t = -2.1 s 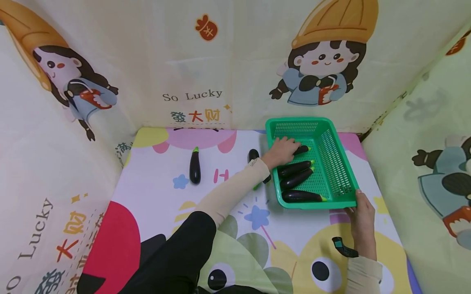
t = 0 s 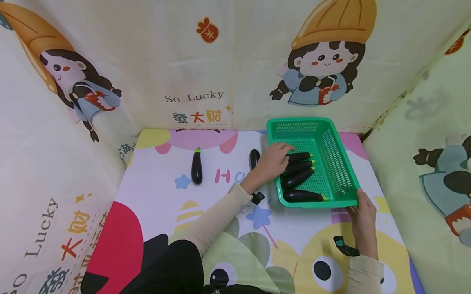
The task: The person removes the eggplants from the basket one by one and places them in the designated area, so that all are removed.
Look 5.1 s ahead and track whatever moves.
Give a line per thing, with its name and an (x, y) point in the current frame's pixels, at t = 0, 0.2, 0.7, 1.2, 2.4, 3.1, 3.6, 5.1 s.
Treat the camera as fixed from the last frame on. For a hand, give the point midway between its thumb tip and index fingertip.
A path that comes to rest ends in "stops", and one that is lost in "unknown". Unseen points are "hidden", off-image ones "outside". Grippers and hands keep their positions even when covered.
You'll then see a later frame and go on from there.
dark purple eggplant with green stem: (255, 160) (255, 160) (255, 160) (255, 165) (256, 165) (255, 151) (262, 147) (304, 139)
left hand: (294, 153) (286, 156) (263, 160) (256, 161) (255, 166) (250, 152) (257, 146) (300, 140)

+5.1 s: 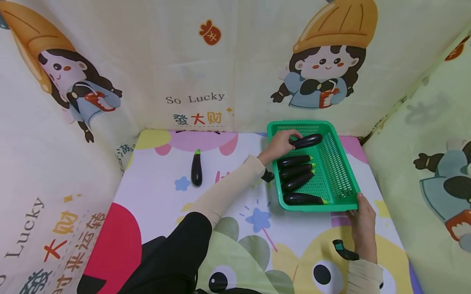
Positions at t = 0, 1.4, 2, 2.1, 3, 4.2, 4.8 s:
dark purple eggplant with green stem: (305, 142) (299, 151) (301, 151) (301, 150) (296, 151) stops
left hand: (300, 142) (296, 150) (298, 151) (298, 151) (281, 146) (210, 157) (198, 165)

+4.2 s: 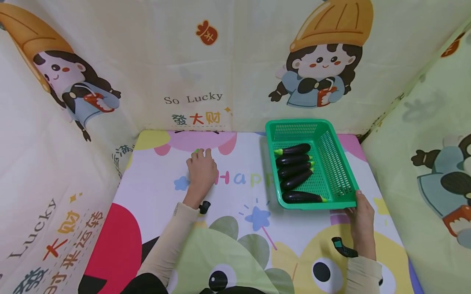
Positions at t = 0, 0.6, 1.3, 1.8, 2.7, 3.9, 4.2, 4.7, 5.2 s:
dark purple eggplant with green stem: hidden (195, 162) (195, 162) (202, 161) (233, 156) (283, 163) (294, 163) (305, 165) (317, 167)
left hand: (209, 156) (197, 165) (193, 166) (197, 166) (227, 160) (275, 157) (286, 163) (299, 166) (312, 163)

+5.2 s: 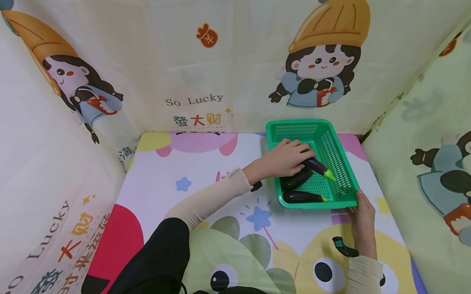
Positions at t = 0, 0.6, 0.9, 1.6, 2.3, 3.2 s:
dark purple eggplant with green stem: (316, 166) (319, 165) (321, 169) (325, 174) (324, 177) (321, 174)
left hand: (312, 163) (320, 161) (322, 163) (326, 169) (327, 168) (309, 160)

